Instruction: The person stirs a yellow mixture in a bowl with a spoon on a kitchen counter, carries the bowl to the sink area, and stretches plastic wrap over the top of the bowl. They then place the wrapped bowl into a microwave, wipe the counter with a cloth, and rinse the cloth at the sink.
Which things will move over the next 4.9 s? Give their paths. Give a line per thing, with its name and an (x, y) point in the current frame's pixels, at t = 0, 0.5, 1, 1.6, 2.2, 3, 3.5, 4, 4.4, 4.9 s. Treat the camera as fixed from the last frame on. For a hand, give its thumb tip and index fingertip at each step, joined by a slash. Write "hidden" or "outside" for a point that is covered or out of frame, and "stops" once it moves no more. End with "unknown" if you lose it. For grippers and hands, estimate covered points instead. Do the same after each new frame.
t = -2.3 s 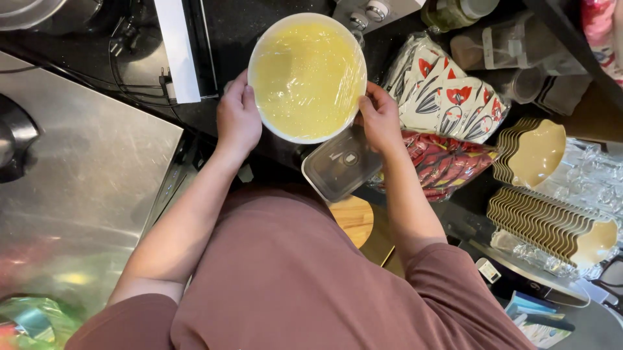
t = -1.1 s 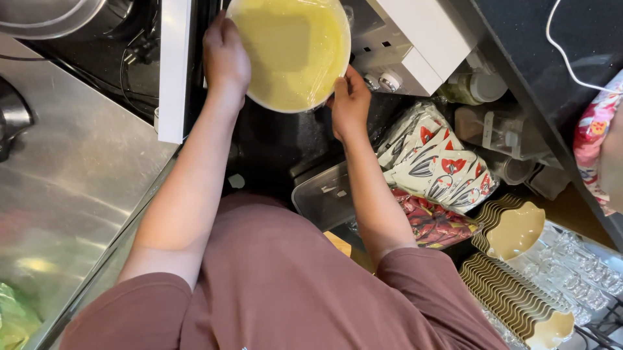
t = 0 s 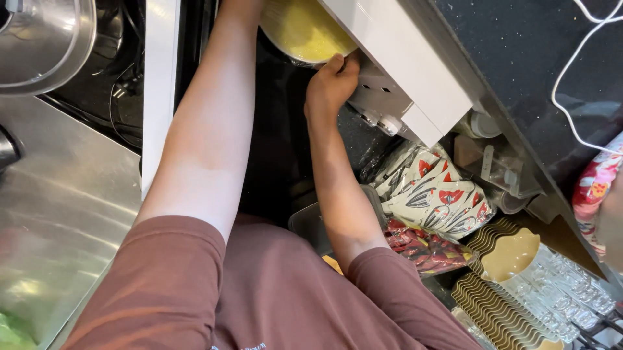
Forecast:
plastic-wrapped white bowl of yellow mixture: (304, 26) (310, 15) (335, 15) hidden hidden hidden hidden hidden hidden hidden
microwave door: (167, 87) (167, 87) (167, 87) (187, 63) (311, 60) (332, 97) (332, 97) (332, 97) (332, 97) hidden
silver microwave timer knob: (370, 118) (370, 118) (370, 118) (370, 118) (370, 118) (378, 108) (377, 107) (373, 114) (389, 103) hidden
right hand: (339, 53)/(341, 42) (348, 30)/(359, 22) (324, 62)/(351, 52) (387, 126)/(371, 122) (360, 142)/(372, 139) (372, 103)/(359, 108) (373, 107)/(356, 103) (371, 103)/(355, 104) (384, 91)/(371, 98) (146, 315)/(166, 309)

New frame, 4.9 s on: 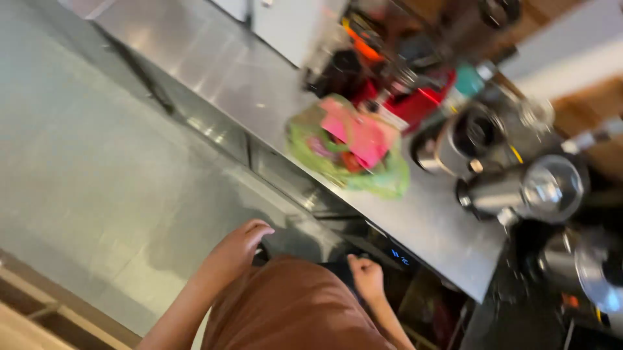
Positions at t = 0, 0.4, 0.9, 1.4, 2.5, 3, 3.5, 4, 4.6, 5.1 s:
left hand: (255, 244)/(270, 233) (53, 140)/(63, 134) outside outside outside outside outside outside outside outside
right hand: (352, 257)/(355, 272) (250, 184)/(253, 189) (7, 62)/(6, 57) outside outside outside unknown

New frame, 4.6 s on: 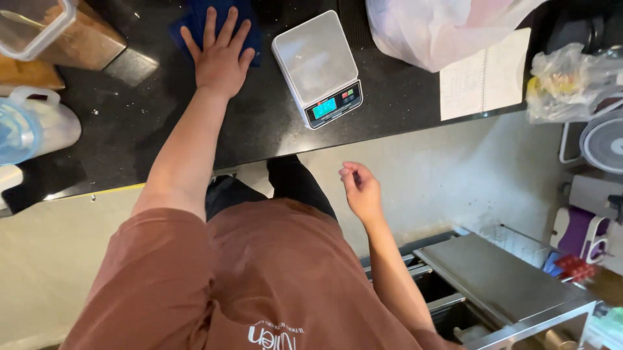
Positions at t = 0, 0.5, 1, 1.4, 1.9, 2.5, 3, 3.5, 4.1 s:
blue cleaning cloth: (216, 31) (129, 139) (141, 118) (119, 106) (203, 140) (193, 146) (203, 85) (291, 36) (325, 69)
left hand: (251, 52)/(246, 24) (166, 140)/(145, 125) (181, 117)/(157, 97) (129, 112)/(102, 96) (213, 139)/(202, 128) (215, 163)/(199, 137) (220, 92)/(214, 77) (314, 50)/(316, 34) (345, 88)/(348, 72)
right hand: (345, 170)/(345, 166) (369, 131)/(366, 127) (380, 137)/(380, 132) (364, 142)/(364, 135) (354, 140)/(354, 133) (353, 143)/(351, 136) (350, 148)/(349, 141) (372, 150)/(371, 144) (372, 142)/(370, 135)

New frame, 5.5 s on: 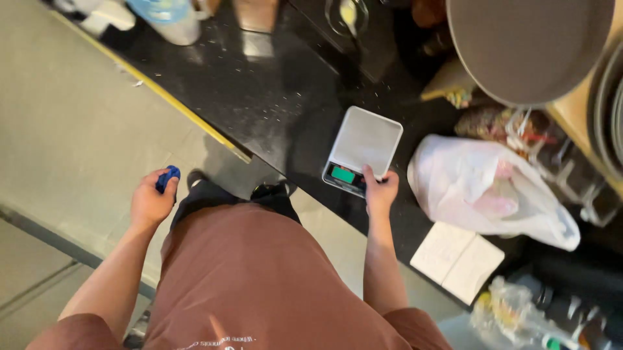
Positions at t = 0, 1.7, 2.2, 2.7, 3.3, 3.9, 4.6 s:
blue cleaning cloth: (166, 179) hidden (91, 327) outside outside outside outside

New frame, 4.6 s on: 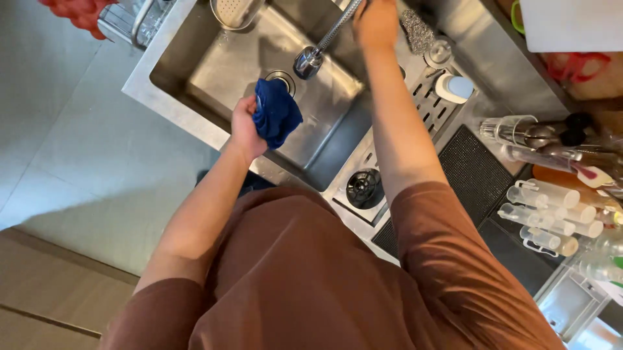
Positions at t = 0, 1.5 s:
blue cleaning cloth: (275, 112) (262, 105)
left hand: (255, 95)/(277, 92) (243, 85)/(249, 86)
right hand: (360, 2)/(367, 6) (275, 103)/(273, 102)

